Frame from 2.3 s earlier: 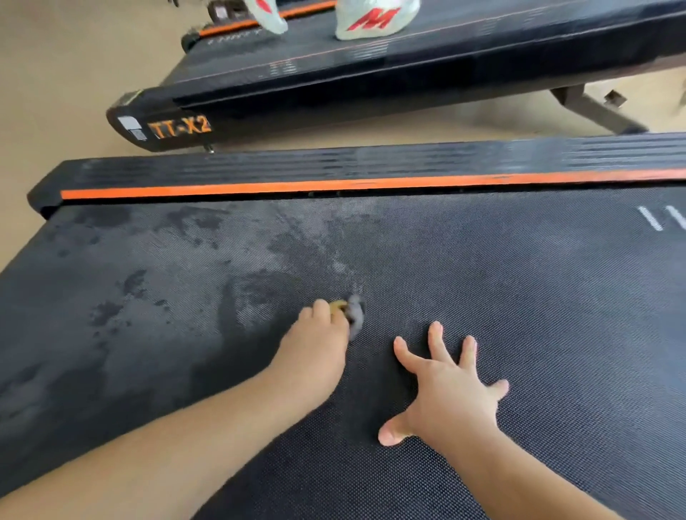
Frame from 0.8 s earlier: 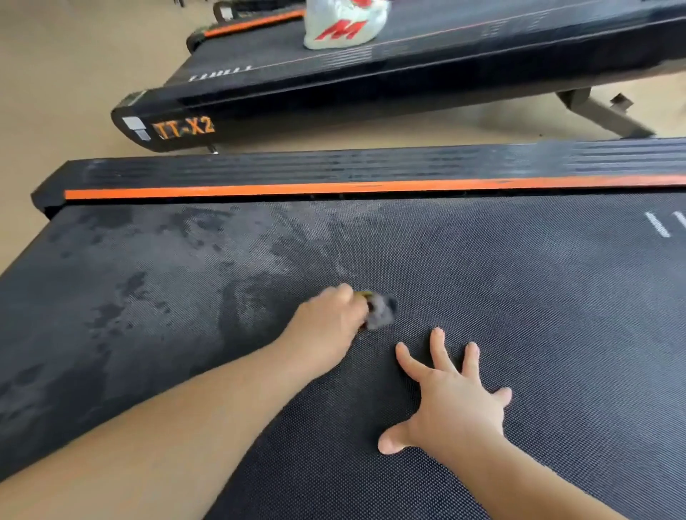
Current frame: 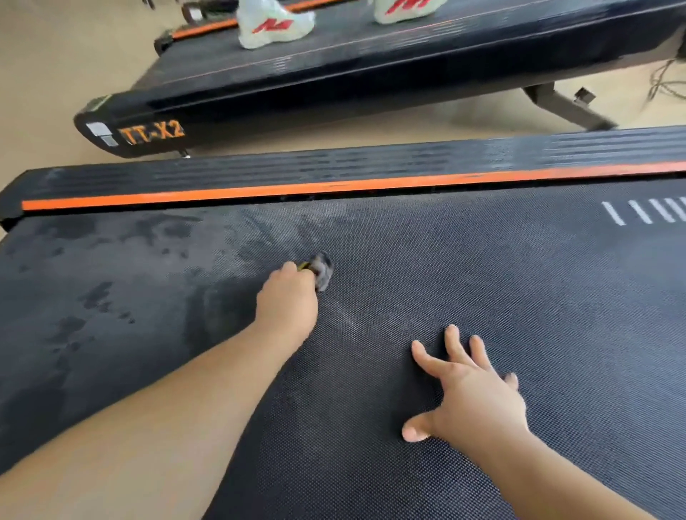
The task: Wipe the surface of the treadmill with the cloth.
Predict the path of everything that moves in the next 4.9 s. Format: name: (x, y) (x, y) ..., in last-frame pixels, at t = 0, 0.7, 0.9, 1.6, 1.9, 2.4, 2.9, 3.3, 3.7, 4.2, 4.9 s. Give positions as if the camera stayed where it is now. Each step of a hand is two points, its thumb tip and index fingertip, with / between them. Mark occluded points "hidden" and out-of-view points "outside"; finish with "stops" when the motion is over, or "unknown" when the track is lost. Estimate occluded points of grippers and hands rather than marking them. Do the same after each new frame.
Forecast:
gray cloth with yellow trim: (318, 271) (320, 296) (401, 358) (248, 418) (236, 398) (341, 433) outside outside outside (262, 455) (148, 448)
left hand: (304, 284)/(303, 280) (309, 308)/(305, 310) (386, 370)/(384, 371) (234, 446)/(242, 434) (207, 434)/(215, 418) (313, 455)/(317, 451) outside outside outside (242, 515)/(263, 470) (124, 457)/(137, 449)
right hand: (398, 430)/(411, 329) (402, 429)/(413, 330) (401, 431)/(413, 330) (360, 431)/(358, 365) (331, 459)/(335, 397) (447, 500)/(439, 447) (538, 517)/(519, 482) outside/(441, 483) outside/(439, 484) (304, 511)/(301, 445) (225, 505)/(231, 427)

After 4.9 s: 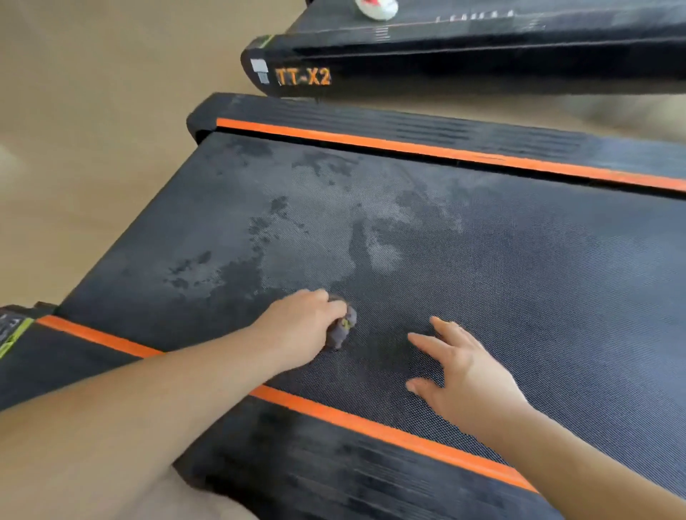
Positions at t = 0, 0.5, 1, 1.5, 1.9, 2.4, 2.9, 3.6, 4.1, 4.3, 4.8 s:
gray cloth with yellow trim: (340, 324) (326, 342) (309, 327) (270, 316) (270, 319) (289, 306) (309, 318) (361, 312) (356, 342) (318, 299) (282, 288)
left hand: (323, 325)/(333, 322) (319, 356)/(320, 349) (306, 323)/(304, 325) (260, 311)/(253, 314) (260, 308)/(258, 311) (284, 316)/(281, 318) (307, 305)/(303, 307) (343, 340)/(348, 332) (355, 349)/(351, 345) (317, 293)/(310, 295) (276, 281)/(273, 275)
right hand: (404, 377)/(406, 327) (359, 393)/(355, 321) (360, 390)/(355, 321) (359, 391)/(354, 321) (359, 391)/(355, 322) (359, 392)/(355, 322) (359, 389)/(360, 319) (359, 392)/(373, 304) (364, 394)/(372, 306) (363, 391)/(370, 300) (364, 389)/(373, 298)

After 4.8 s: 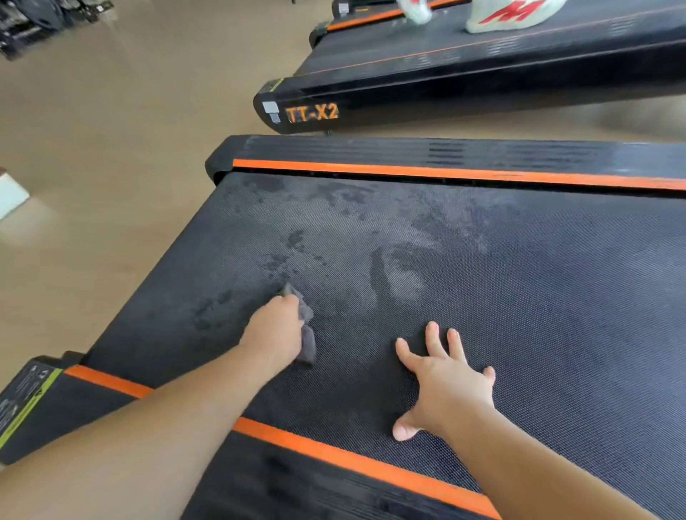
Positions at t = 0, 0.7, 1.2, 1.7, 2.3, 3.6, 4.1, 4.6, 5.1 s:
gray cloth with yellow trim: (303, 324) (373, 351) (377, 305) (389, 273) (420, 277) (372, 288) (368, 289) (446, 299) (413, 233)
left hand: (296, 317)/(293, 311) (366, 347)/(364, 341) (380, 298)/(382, 291) (383, 265)/(378, 268) (424, 282)/(414, 279) (354, 292)/(355, 295) (356, 295)/(358, 299) (428, 298)/(431, 301) (399, 233)/(402, 237)
right hand: (397, 433)/(398, 330) (393, 438)/(396, 333) (422, 376)/(426, 293) (427, 375)/(427, 292) (426, 375)/(429, 293) (427, 375)/(429, 292) (423, 371)/(427, 292) (462, 331)/(477, 264) (462, 331)/(479, 263)

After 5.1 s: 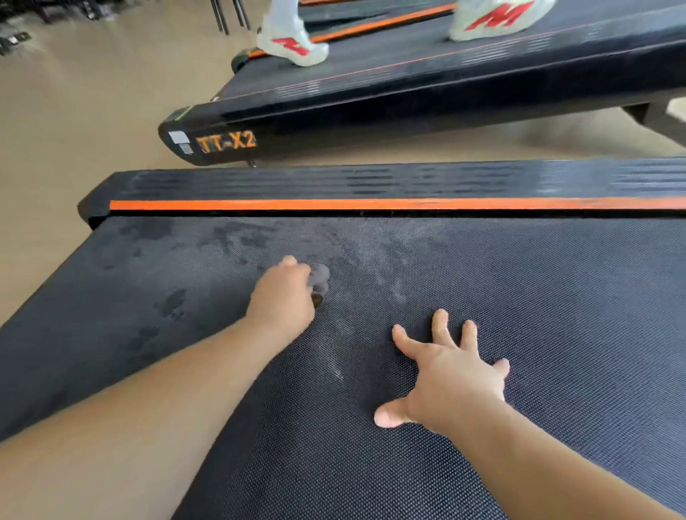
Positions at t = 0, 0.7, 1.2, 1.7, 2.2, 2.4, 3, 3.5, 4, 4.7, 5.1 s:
gray cloth with yellow trim: (317, 283) (347, 285) (403, 282) (365, 285) (332, 351) (323, 358) (381, 327) (434, 268) (414, 221) (365, 240) (348, 238)
left hand: (300, 285)/(303, 290) (336, 285)/(335, 293) (391, 280)/(390, 290) (352, 286)/(348, 293) (316, 356)/(317, 366) (307, 359)/(302, 366) (324, 320)/(314, 279) (353, 302)/(333, 254) stops
right hand: (375, 419)/(396, 317) (380, 419)/(396, 319) (386, 417)/(395, 319) (386, 418)/(394, 321) (382, 417)/(392, 320) (380, 420)/(392, 319) (401, 328)/(399, 316) (427, 289)/(428, 267) (411, 240)/(403, 234) (382, 252)/(374, 253) (357, 248)/(350, 246)

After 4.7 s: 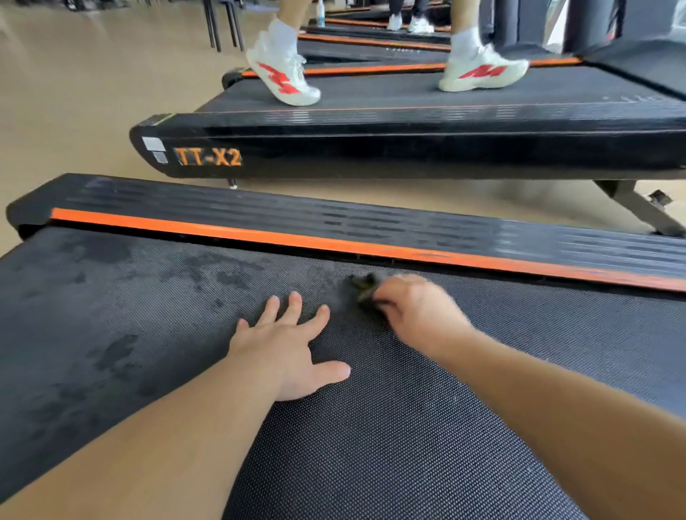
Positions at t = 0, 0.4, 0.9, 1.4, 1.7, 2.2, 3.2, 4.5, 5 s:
gray cloth with yellow trim: (367, 292) (348, 287) (360, 315) (354, 286) (413, 272) (233, 432) outside (114, 511) (107, 469)
left hand: (351, 366)/(328, 304) (351, 366)/(327, 303) (351, 365)/(327, 303) (351, 365)/(327, 304) (352, 366)/(318, 298) (216, 423)/(232, 385) outside (88, 515)/outside (78, 471)/(78, 472)
right hand: (386, 307)/(376, 307) (358, 300)/(348, 296) (375, 334)/(361, 332) (356, 299)/(348, 298) (421, 290)/(413, 281) (263, 411)/(248, 379) outside/(227, 481) outside/(222, 482) outside/(239, 461)

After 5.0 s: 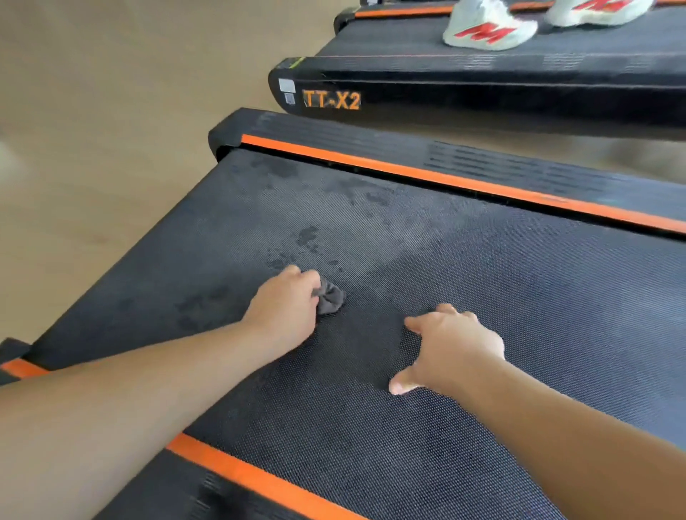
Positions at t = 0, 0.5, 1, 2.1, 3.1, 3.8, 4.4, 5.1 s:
gray cloth with yellow trim: (327, 296) (411, 306) (345, 275) (404, 288) (454, 200) (482, 211) (433, 192) (414, 217)
left hand: (313, 293)/(312, 294) (400, 312)/(403, 315) (330, 272)/(330, 273) (401, 276)/(400, 280) (445, 190)/(451, 197) (474, 205)/(473, 210) (429, 185)/(431, 191) (421, 213)/(438, 195)
right hand: (386, 394)/(403, 309) (397, 387)/(415, 301) (392, 360)/(415, 287) (447, 250)/(460, 239) (448, 245)/(458, 240) stops

